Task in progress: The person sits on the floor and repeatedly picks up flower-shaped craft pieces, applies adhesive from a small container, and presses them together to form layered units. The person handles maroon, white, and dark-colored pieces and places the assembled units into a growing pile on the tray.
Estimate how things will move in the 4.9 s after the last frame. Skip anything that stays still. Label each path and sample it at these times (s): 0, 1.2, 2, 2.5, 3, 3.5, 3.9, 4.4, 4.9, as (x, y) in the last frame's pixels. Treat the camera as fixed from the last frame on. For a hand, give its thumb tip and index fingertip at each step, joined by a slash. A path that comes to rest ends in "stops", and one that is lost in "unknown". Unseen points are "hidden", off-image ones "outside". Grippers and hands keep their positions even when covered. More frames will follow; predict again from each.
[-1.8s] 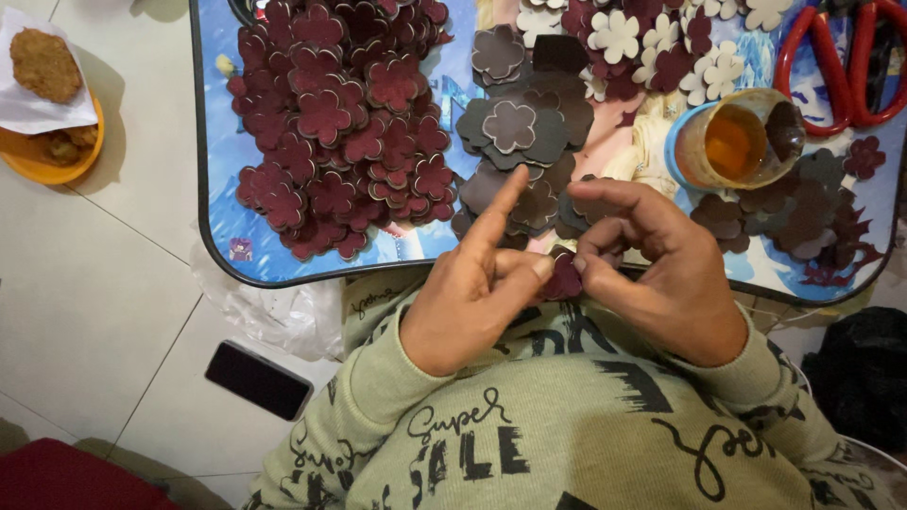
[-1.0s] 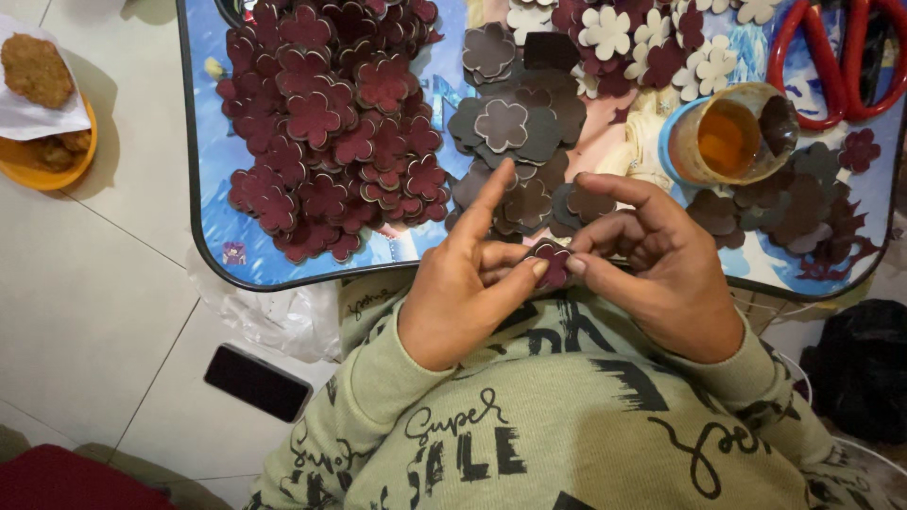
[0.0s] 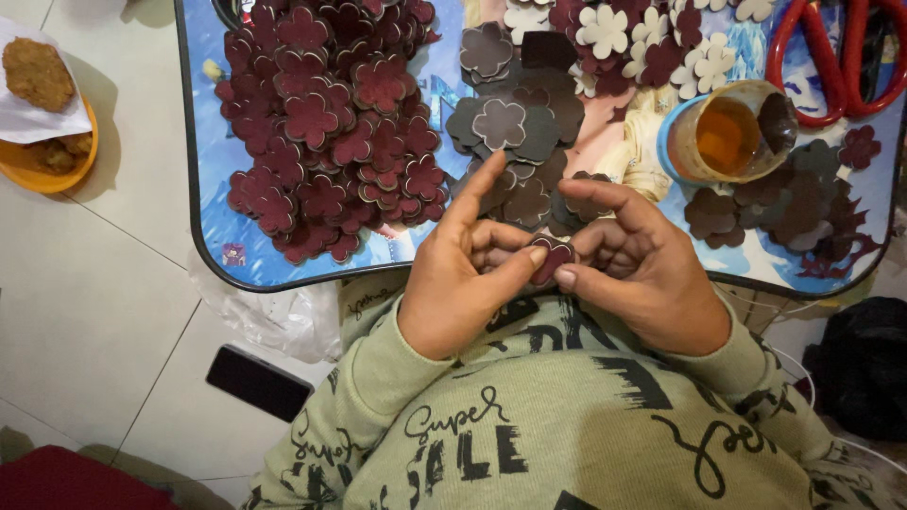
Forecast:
layered maroon flower: (550, 259) (551, 254) (563, 241) (562, 257) (243, 251) (256, 205) stops
maroon flower cutout with white back: hidden hidden hidden hidden hidden hidden hidden (611, 70) (579, 125)
left hand: (536, 258)/(494, 157) (547, 275)/(501, 161) (543, 254)/(501, 156) (550, 272)/(537, 179) (269, 209)/(191, 169) (483, 178)/(483, 145) (637, 76)/(639, 38) (615, 85)/(609, 72) (579, 138)/(577, 115)
right hand: (566, 277)/(565, 189) (575, 261)/(579, 176) (573, 262)/(606, 153) (576, 277)/(613, 165) (633, 238)/(709, 133) (748, 172)/(786, 152) (668, 187)/(715, 150) (634, 187)/(683, 151) (648, 212)/(700, 187)

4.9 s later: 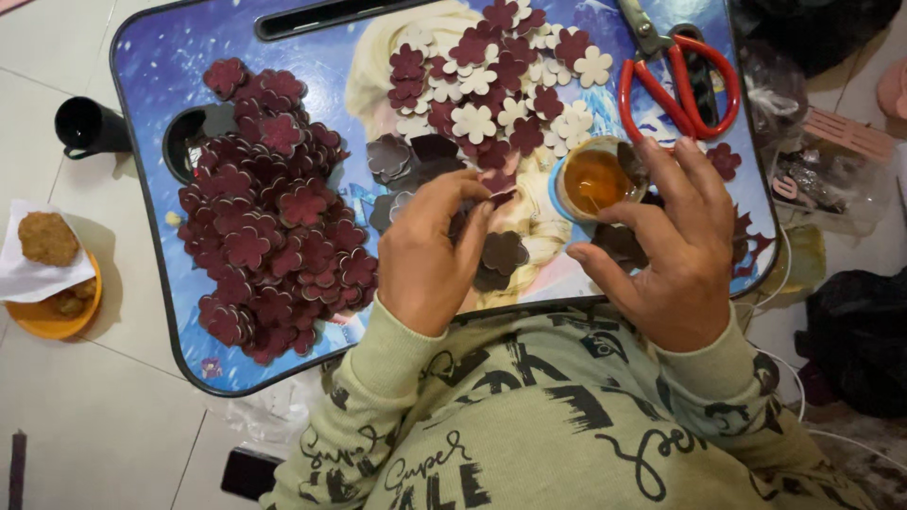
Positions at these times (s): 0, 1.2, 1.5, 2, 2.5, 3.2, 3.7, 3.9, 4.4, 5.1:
maroon flower cutout with white back: (482, 194) (514, 283) (513, 284) (511, 280) (539, 316) (559, 284) (536, 289) (528, 291) (523, 297) (522, 295)
dark brown flower cutout: (503, 252) (503, 252) (503, 252) (503, 252) (503, 252) (500, 255) (507, 276) (508, 285) (510, 289) (513, 292)
left hand: (486, 204)/(477, 188) (495, 294)/(478, 226) (492, 293)/(472, 223) (487, 287)/(464, 221) (518, 313)/(515, 254) (502, 260)/(494, 249) (485, 280)/(488, 224) (486, 285)/(482, 221) (489, 289)/(484, 223) (499, 293)/(477, 222)
right hand: (574, 248)/(610, 219) (548, 293)/(514, 277) (553, 294)/(520, 278) (555, 315)/(523, 302) (565, 313)/(584, 262) (586, 290)/(602, 237) (570, 286)/(569, 228) (563, 286)/(563, 224) (553, 291)/(549, 226) (548, 288)/(544, 224)

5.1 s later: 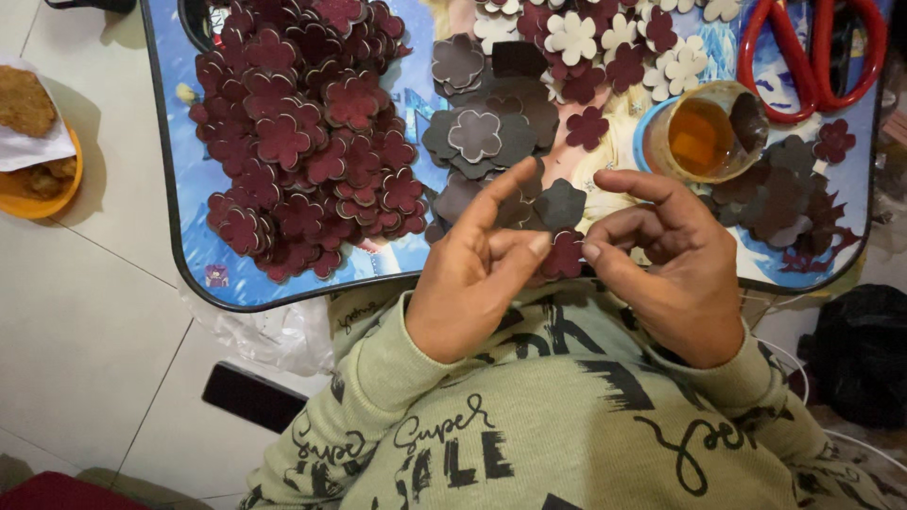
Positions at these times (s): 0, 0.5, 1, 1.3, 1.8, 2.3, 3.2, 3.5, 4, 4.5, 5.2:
maroon flower cutout with white back: (564, 255) (559, 250) (556, 253) (550, 250) (562, 249) (562, 251) (564, 243) (564, 238) (563, 253) (540, 251) (239, 215)
dark brown flower cutout: (563, 249) (556, 245) (553, 248) (548, 247) (559, 245) (561, 247) (563, 238) (562, 234) (565, 247) (553, 241) (261, 211)
left hand: (542, 248)/(527, 166) (542, 252)/(512, 160) (545, 256)/(515, 164) (557, 269)/(521, 165) (541, 252)/(499, 157) (546, 254)/(507, 155) (553, 259)/(508, 149) (546, 246)/(491, 143) (553, 258)/(508, 144) (544, 262)/(520, 175) (243, 231)/(177, 202)
right hand: (594, 252)/(605, 180) (603, 244)/(613, 179) (582, 255)/(595, 179) (580, 256)/(593, 181) (587, 249)/(603, 175) (580, 249)/(591, 178) (581, 245)/(600, 170) (580, 250)/(595, 173) (589, 242)/(612, 168) (599, 235)/(618, 154) (622, 233)/(644, 162)

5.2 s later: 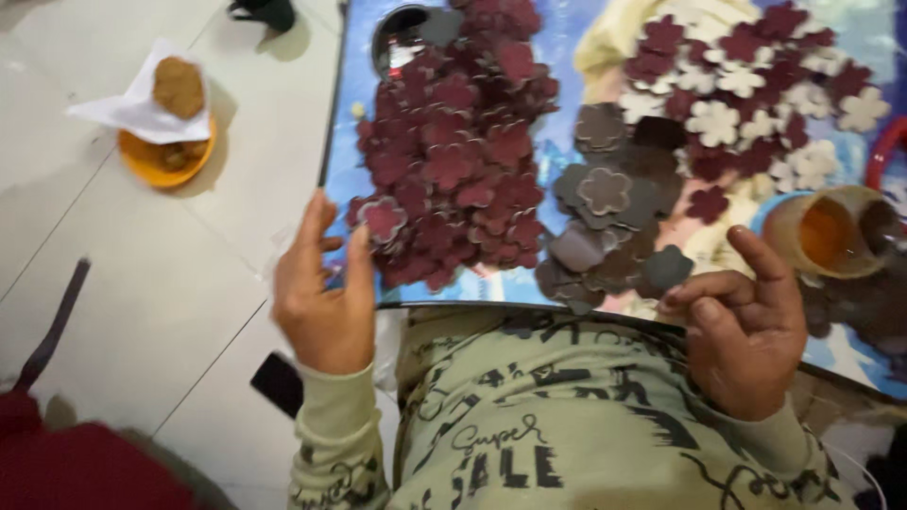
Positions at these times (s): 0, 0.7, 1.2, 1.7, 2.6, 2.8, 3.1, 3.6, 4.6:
maroon flower cutout with white back: (707, 204) (705, 195) (689, 235) (674, 273) (662, 298) (657, 296) (649, 290) (617, 359) (628, 335)
left hand: (360, 233)/(318, 196) (690, 241)/(706, 207) (661, 230)/(696, 191) (636, 268)/(623, 180) (633, 289)/(613, 194) (633, 289)/(605, 189) (620, 281)/(586, 187) (594, 343)/(595, 298) (599, 227)/(593, 192)
right hand: (707, 306)/(739, 243) (753, 276)/(822, 251) (711, 277)/(771, 242) (728, 306)/(796, 288) (692, 327)/(670, 295) (690, 322)/(667, 289) (705, 352)/(693, 325) (633, 362)/(692, 311) (649, 353)/(684, 302)

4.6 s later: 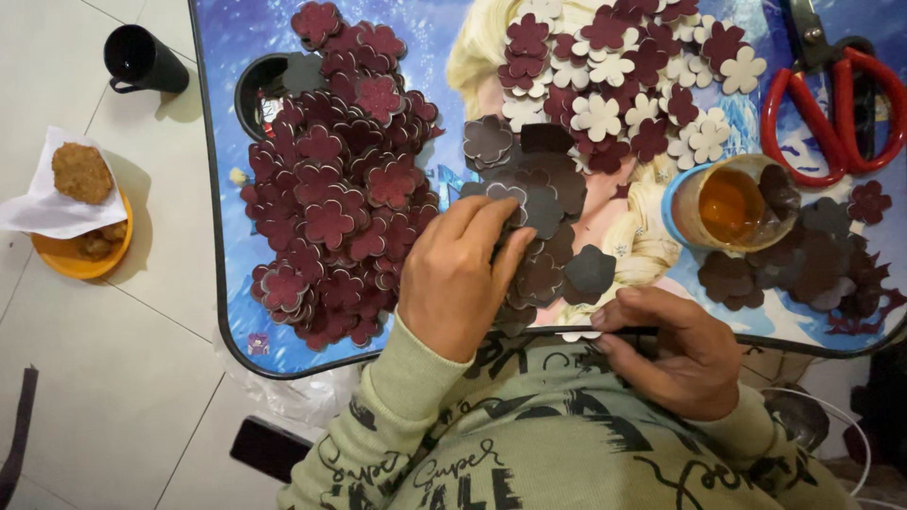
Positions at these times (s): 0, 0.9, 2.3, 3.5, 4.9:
maroon flower cutout with white back: (580, 334) (556, 275) (593, 306) (551, 235) (560, 309)
dark flower with white outline: (506, 204) (509, 204) (556, 269) (584, 337) (551, 294)
left hand: (525, 234)/(508, 201) (524, 228)/(511, 219) (552, 300)/(484, 197) (577, 392)/(603, 400) (521, 298)/(497, 227)
right hand: (609, 343)/(628, 289) (581, 277)/(589, 209) (624, 309)/(645, 238) (582, 242)/(619, 162) (590, 306)/(601, 206)

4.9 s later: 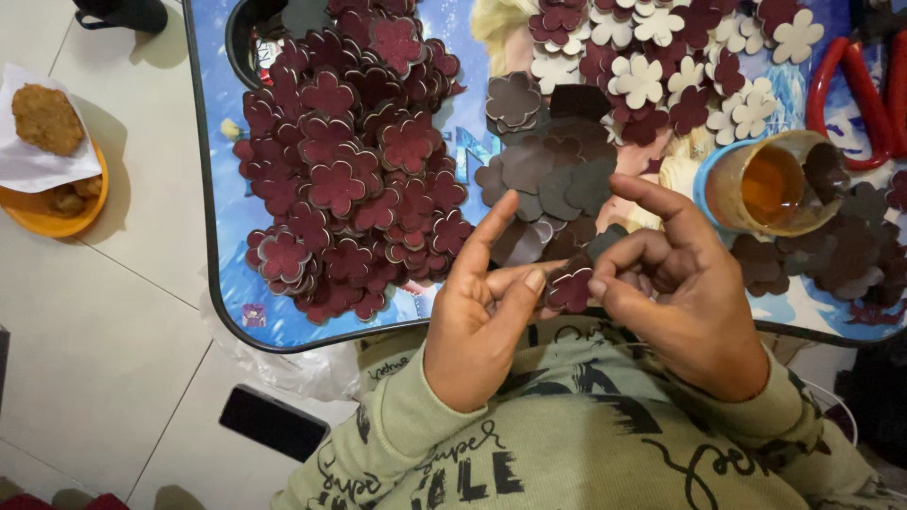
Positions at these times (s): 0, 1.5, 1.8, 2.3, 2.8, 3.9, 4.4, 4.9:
maroon flower cutout with white back: (571, 289) (561, 294) (564, 294) (577, 279) (591, 280) (591, 281) (588, 278) (589, 288)
dark flower with white outline: (570, 273) (559, 288) (561, 288) (576, 272) (591, 274) (589, 277) (588, 274) (588, 284)
left hand: (533, 276)/(508, 200) (553, 297)/(503, 206) (556, 296)/(508, 206) (572, 300)/(513, 194) (567, 300)/(497, 187) (576, 314)/(502, 190) (564, 298)/(513, 196) (571, 291)/(518, 186)
right hand: (602, 287)/(620, 182) (607, 293)/(616, 203) (593, 300)/(611, 203) (613, 285)/(653, 190) (616, 284)/(647, 192) (613, 277)/(646, 187) (617, 289)/(656, 174) (595, 315)/(617, 194)

